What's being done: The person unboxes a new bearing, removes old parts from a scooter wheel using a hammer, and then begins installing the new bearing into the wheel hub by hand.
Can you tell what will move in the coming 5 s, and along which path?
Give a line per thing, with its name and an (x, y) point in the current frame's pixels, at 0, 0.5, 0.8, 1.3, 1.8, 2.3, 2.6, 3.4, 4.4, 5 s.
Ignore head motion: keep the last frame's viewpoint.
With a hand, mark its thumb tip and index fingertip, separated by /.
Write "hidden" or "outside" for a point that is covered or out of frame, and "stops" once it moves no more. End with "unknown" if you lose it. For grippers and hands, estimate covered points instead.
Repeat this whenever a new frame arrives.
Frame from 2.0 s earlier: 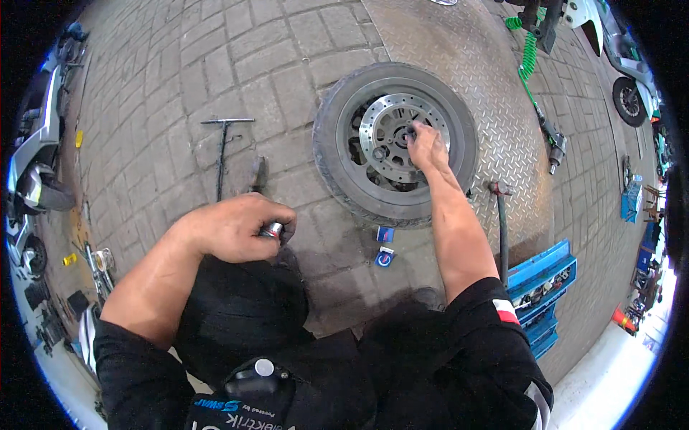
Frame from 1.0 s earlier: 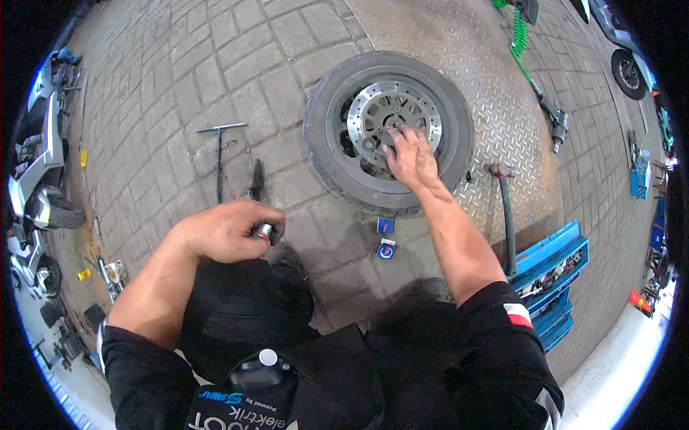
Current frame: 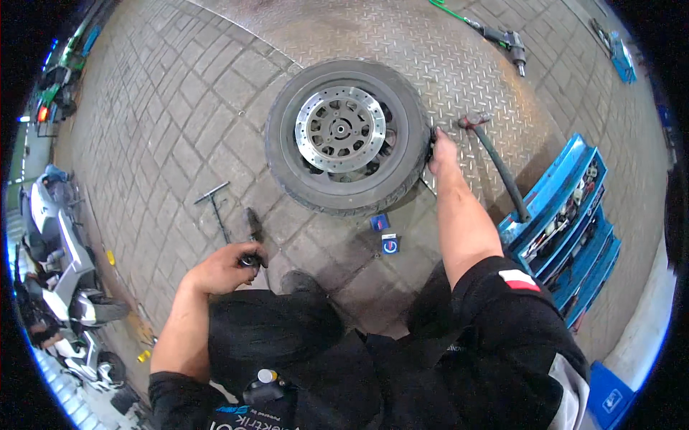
scooter wheel with tire and brake disc: (347, 137) (254, 124) (201, 153) (212, 172) (267, 173) (260, 185) (263, 184) (263, 187) (305, 184) (305, 184)
chrome socket: (250, 260) (204, 198) (173, 235) (208, 247) (234, 238) (256, 231) (269, 227) (263, 218) hidden hidden
dark old bearing parts: (432, 140) (345, 156) (259, 179) (375, 157) (356, 193) (348, 184) (341, 183) (341, 181) (354, 163) (298, 178)
silver spacer sleeve: hidden hidden (364, 195) (364, 195) (360, 185) (356, 175) hidden hidden (334, 149) (253, 165)
left hand: (253, 276)/(262, 264) (216, 195)/(212, 176) (157, 202)/(168, 211) (221, 252)/(213, 225) (288, 249)/(286, 199) (281, 226)/(273, 205) (273, 232)/(268, 222) (272, 223)/(255, 216) (318, 207)/(305, 180) (296, 169)/(288, 137)
right hand: (433, 129)/(425, 131) (277, 83)/(282, 77) (251, 181)/(254, 175) (363, 144)/(361, 142) (355, 195)/(367, 183) (352, 181)/(355, 167) (342, 176)/(346, 179) (346, 174)/(352, 176) (343, 153)/(344, 151) (299, 144)/(289, 143)

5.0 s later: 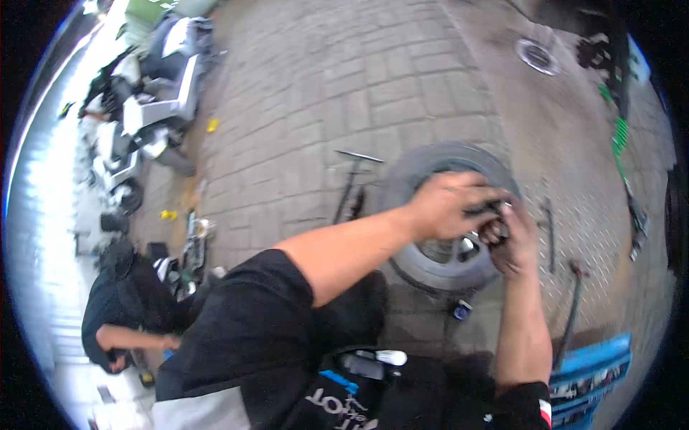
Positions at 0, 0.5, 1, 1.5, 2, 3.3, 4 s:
dark old bearing parts: (495, 231) hidden hidden hidden (480, 224) (512, 221) (509, 222)
silver spacer sleeve: (503, 207) (489, 216) (476, 224) (476, 225) (465, 223) (504, 224) (493, 211)
left hand: (486, 218)/(501, 193) (473, 223)/(478, 198) (465, 228)/(470, 209) (472, 227)/(469, 218) (462, 214)/(458, 210) (442, 205)/(442, 190) (479, 213)/(485, 199)
right hand: (501, 203)/(490, 192) (472, 226)/(490, 182) (464, 234)/(481, 177) (463, 230)/(487, 184) (462, 239)/(471, 205) (499, 223)/(508, 213) (494, 219)/(502, 210)

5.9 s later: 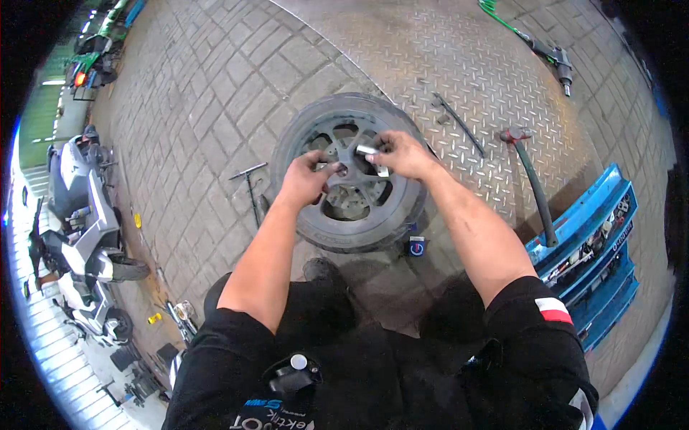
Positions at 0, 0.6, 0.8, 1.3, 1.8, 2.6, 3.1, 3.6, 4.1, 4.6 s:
dark old bearing parts: (383, 147) (363, 156) hidden hidden hidden hidden hidden hidden hidden (419, 165)
silver spacer sleeve: (367, 150) (350, 160) (346, 165) (350, 171) hidden hidden hidden hidden hidden hidden
new wheel bearing: hidden hidden (324, 175) (335, 169) (350, 169) (341, 171) stops
left hand: (338, 168)/(332, 166) (338, 163)/(335, 155) (338, 165)/(334, 157) (342, 168)/(339, 166) (343, 174)/(343, 169) (322, 173)/(320, 165) (322, 173)/(321, 165) (325, 173)/(322, 167) (325, 173)/(324, 167) (328, 164)/(325, 156)
right hand: (370, 157)/(376, 146) (349, 171)/(356, 144) (343, 175)/(351, 150) (349, 177)/(353, 162) (351, 175)/(356, 165) (355, 169)/(355, 167) (352, 165)/(353, 162) (357, 164)/(352, 157) (361, 171)/(358, 163) (419, 172)/(413, 154)

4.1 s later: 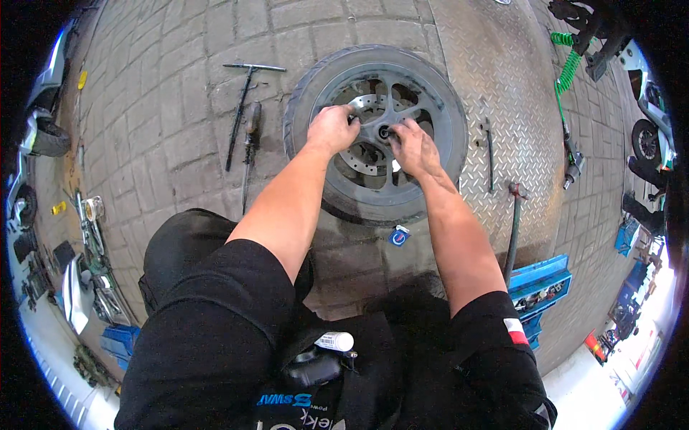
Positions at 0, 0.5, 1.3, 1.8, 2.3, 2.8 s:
chrome socket: (352, 115) (357, 109) (360, 163) (349, 149) (352, 128) (364, 121)
dark old bearing parts: hidden (446, 169) (452, 170) (467, 184) (437, 195) (434, 211)
left hand: (355, 120)/(352, 112) (365, 114)/(361, 103) (359, 174)/(374, 139) (351, 164)/(348, 141) (355, 145)/(354, 117) (364, 135)/(367, 114)
right hand: (392, 140)/(391, 131) (443, 175)/(446, 156) (443, 181)/(448, 159) (456, 191)/(466, 176) (436, 204)/(440, 189) (438, 214)/(433, 203)

